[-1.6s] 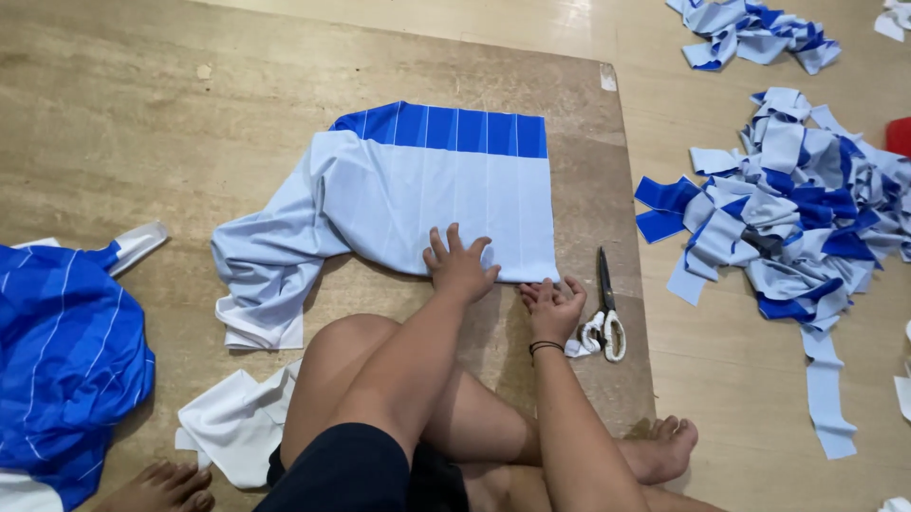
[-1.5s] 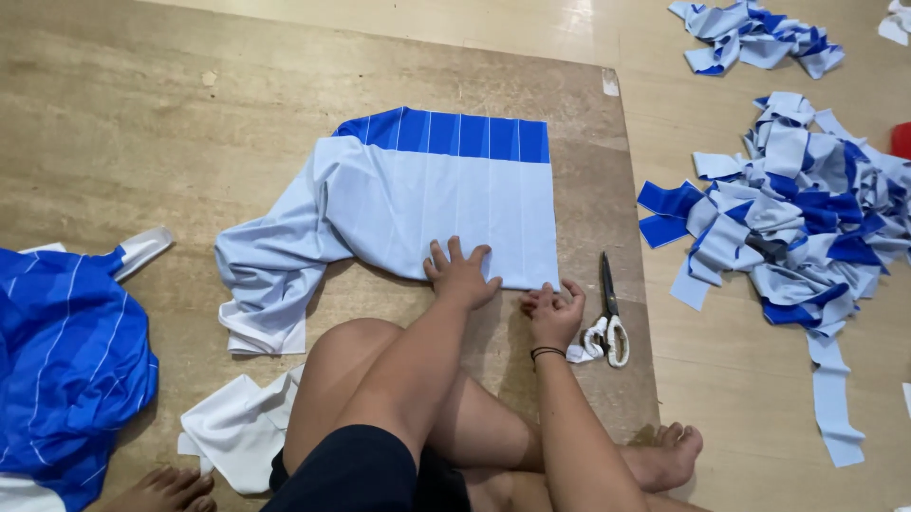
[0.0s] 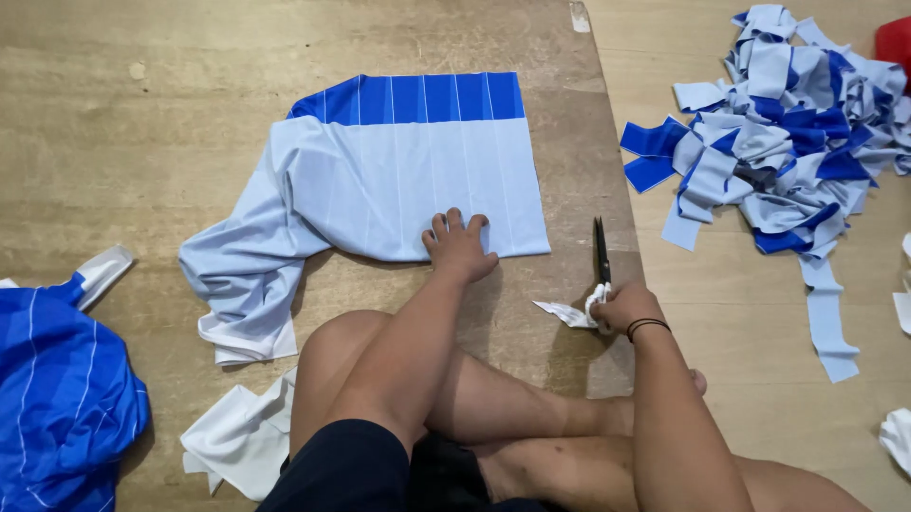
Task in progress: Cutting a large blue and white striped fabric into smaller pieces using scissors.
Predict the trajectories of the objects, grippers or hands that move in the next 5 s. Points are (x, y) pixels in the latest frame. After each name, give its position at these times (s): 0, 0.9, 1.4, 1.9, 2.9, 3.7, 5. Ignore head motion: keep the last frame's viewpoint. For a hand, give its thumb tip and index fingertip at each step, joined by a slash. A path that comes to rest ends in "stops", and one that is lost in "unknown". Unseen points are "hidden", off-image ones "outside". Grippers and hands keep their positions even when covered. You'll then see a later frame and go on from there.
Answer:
large blue striped fabric: (373, 185) (376, 195) (374, 197) (375, 196) (371, 198) (367, 198) (361, 207)
white-handled scissors: (604, 282) (537, 324) (526, 307) (523, 281) (514, 243) (504, 194) (495, 149)
left hand: (493, 259)/(483, 221) (494, 264)/(486, 226) (494, 263)/(485, 224) (496, 258)/(486, 222) (496, 264)/(484, 226) (490, 285)/(483, 227) (492, 285)/(487, 236)
right hand: (595, 308)/(609, 312) (524, 341)/(534, 360) (508, 321)/(524, 344) (504, 294)/(522, 320) (495, 254)/(510, 272) (487, 207)/(512, 236) (479, 163)/(500, 185)

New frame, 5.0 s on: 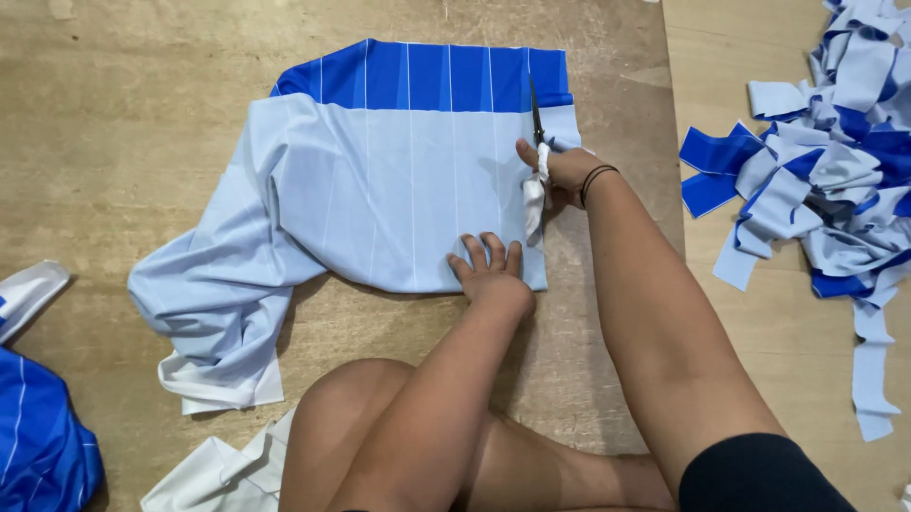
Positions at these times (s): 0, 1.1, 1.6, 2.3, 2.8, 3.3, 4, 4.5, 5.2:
large blue striped fabric: (364, 196) (360, 197) (359, 200) (361, 206) (367, 188) (377, 211) (391, 219) (539, 71) (441, 172)
white-handled scissors: (539, 139) (533, 102) (539, 106) (662, 303) (637, 296) (654, 317) stops
left hand: (518, 302)/(514, 239) (514, 309)/(511, 244) (511, 311)/(511, 245) (509, 291)/(505, 236) (512, 275)/(506, 232) (518, 266)/(492, 266) (504, 189)/(499, 177) outside (426, 226)/(419, 227)
right hand: (514, 152)/(534, 178) (502, 117)/(532, 143) (507, 114)/(536, 142) (636, 309)/(664, 323) (618, 316)/(627, 313) (532, 284)/(544, 311) (658, 224)/(658, 211) outside (592, 236)/(601, 226)

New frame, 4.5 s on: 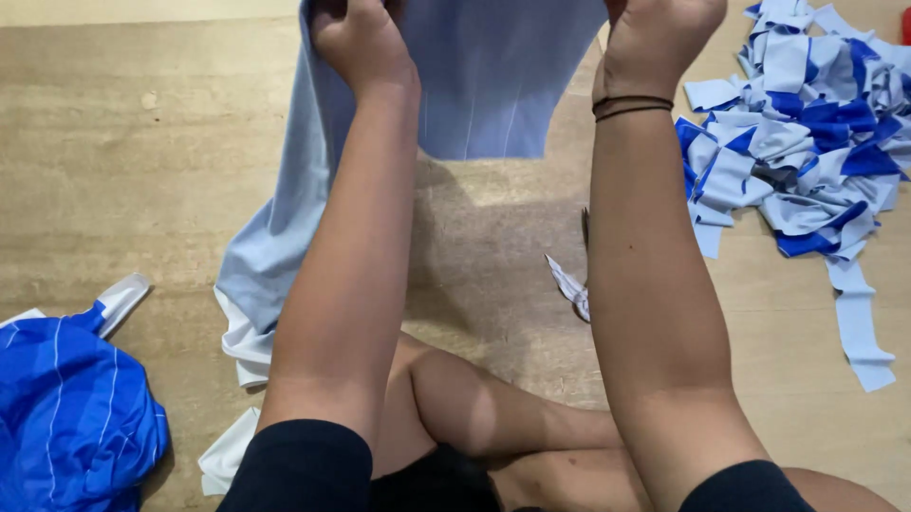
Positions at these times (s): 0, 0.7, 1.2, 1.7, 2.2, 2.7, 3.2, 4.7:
large blue striped fabric: (434, 85) (408, 187) (404, 188) (406, 201) (408, 209) (399, 204) (395, 205) (392, 199)
white-handled scissors: (584, 277) (584, 277) (584, 277) (584, 277) (584, 277) (595, 282) (593, 281) (540, 306)
left hand: outside (399, 232)/(396, 236) (391, 243)/(382, 244) (429, 229)/(402, 231) (486, 272)/(466, 239) (485, 270)/(464, 234) (484, 268)/(462, 233) (517, 280)/(515, 252)
right hand: outside (549, 228)/(556, 220) (551, 231)/(564, 229) (551, 247)/(572, 242) (518, 279)/(525, 272) (588, 313)/(593, 303) (589, 313)/(607, 304) (523, 322)/(538, 347)

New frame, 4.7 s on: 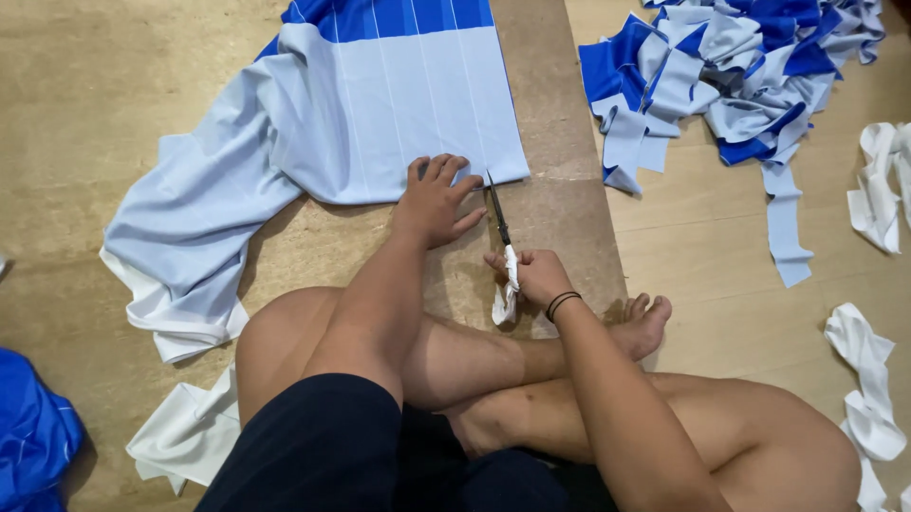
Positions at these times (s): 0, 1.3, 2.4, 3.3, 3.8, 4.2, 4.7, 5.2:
large blue striped fabric: (330, 125) (336, 139) (319, 141) (316, 138) (316, 142) (316, 144) (303, 156) (306, 154)
white-handled scissors: (505, 239) (494, 195) (480, 145) (466, 89) (462, 71) (457, 52) (449, 33) (446, 13)
left hand: (480, 213)/(476, 182) (473, 226)/(477, 191) (470, 225)/(465, 200) (471, 222)/(466, 198) (473, 222)/(467, 198) (474, 225)/(468, 200) (469, 231)/(466, 204) (469, 232)/(466, 205)
right hand: (489, 256)/(504, 280) (475, 213)/(497, 237) (459, 163)/(486, 190) (444, 104)/(472, 136) (434, 89)/(470, 116) (432, 72)/(465, 95) (425, 48)/(454, 72) (418, 41)/(456, 59)

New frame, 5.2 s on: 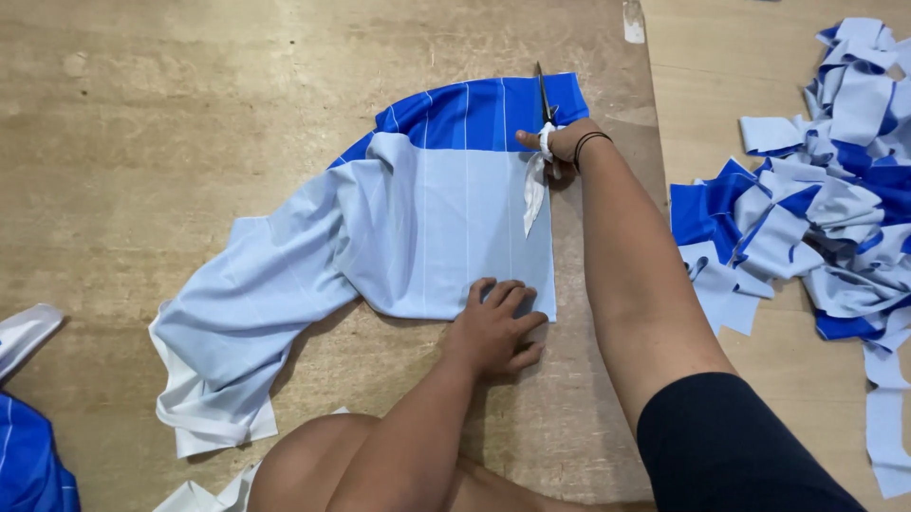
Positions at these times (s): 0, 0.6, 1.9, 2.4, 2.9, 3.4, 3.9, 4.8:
large blue striped fabric: (384, 242) (403, 241) (419, 248) (423, 249) (424, 252) (413, 251) (422, 267) (486, 255)
white-handled scissors: (547, 121) (590, 266) (606, 336) (606, 336) (641, 322) (726, 408) stops
two-tone blue fabric strip: (568, 105) (568, 105) (656, 147) (900, 243) stops
left hand: (537, 348)/(538, 318) (547, 340)/(553, 311) (552, 345)/(558, 321) (553, 347)/(558, 322) (555, 344)/(555, 325) (496, 309)/(508, 330) (487, 283)/(495, 275) (371, 207)/(378, 211)
right hand: (512, 141)/(547, 161) (576, 308)/(609, 303) (726, 146)/(726, 152) (759, 259)/(812, 234) (566, 348)/(608, 299) (544, 312)/(549, 336) (644, 327)/(655, 323) (873, 226)/(878, 237)

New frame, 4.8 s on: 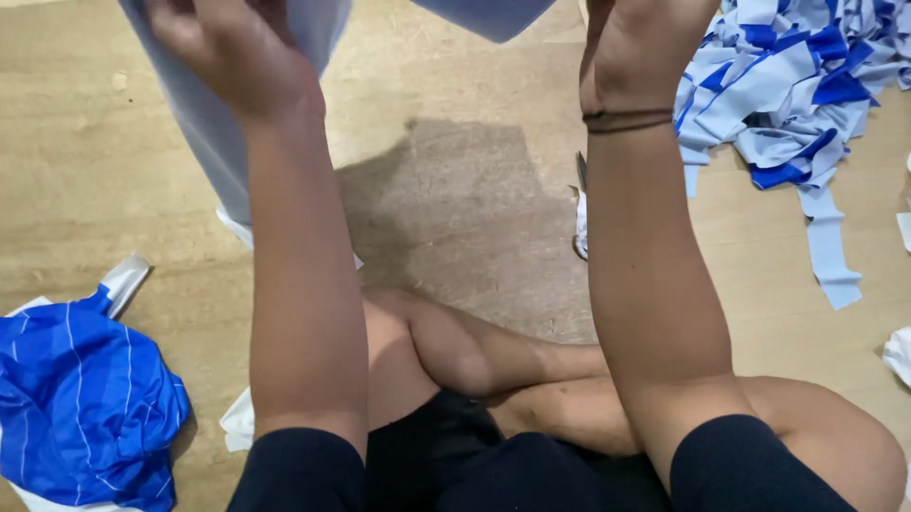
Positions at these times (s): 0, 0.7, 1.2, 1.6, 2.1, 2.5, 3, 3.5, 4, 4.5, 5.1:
large blue striped fabric: (316, 31) (381, 135) (382, 131) (385, 126) (386, 134) (391, 123) (391, 125) (387, 121) (391, 119) (384, 121) (383, 123)
white-handled scissors: (582, 210) (582, 210) (582, 210) (582, 210) (582, 210) (592, 160) (589, 192) (549, 209) (518, 220) (508, 211) (498, 180)
left hand: outside/(231, 3) (372, 216)/(371, 218) (365, 214)/(362, 221) (372, 217)/(358, 217) (371, 190)/(316, 220) (457, 192)/(446, 164) (487, 226)/(487, 193) (487, 225)/(495, 186) (487, 222)/(494, 183) (488, 222)/(494, 185) (483, 227)/(494, 186)
right hand: outside (528, 192)/(543, 186) (529, 197)/(541, 191) (531, 193)/(545, 189) (529, 191)/(543, 191) (575, 189)/(585, 185) (581, 231)/(601, 232) (551, 246)/(553, 252) (510, 246)/(531, 271) (498, 245)/(519, 266) (494, 220)/(518, 245)

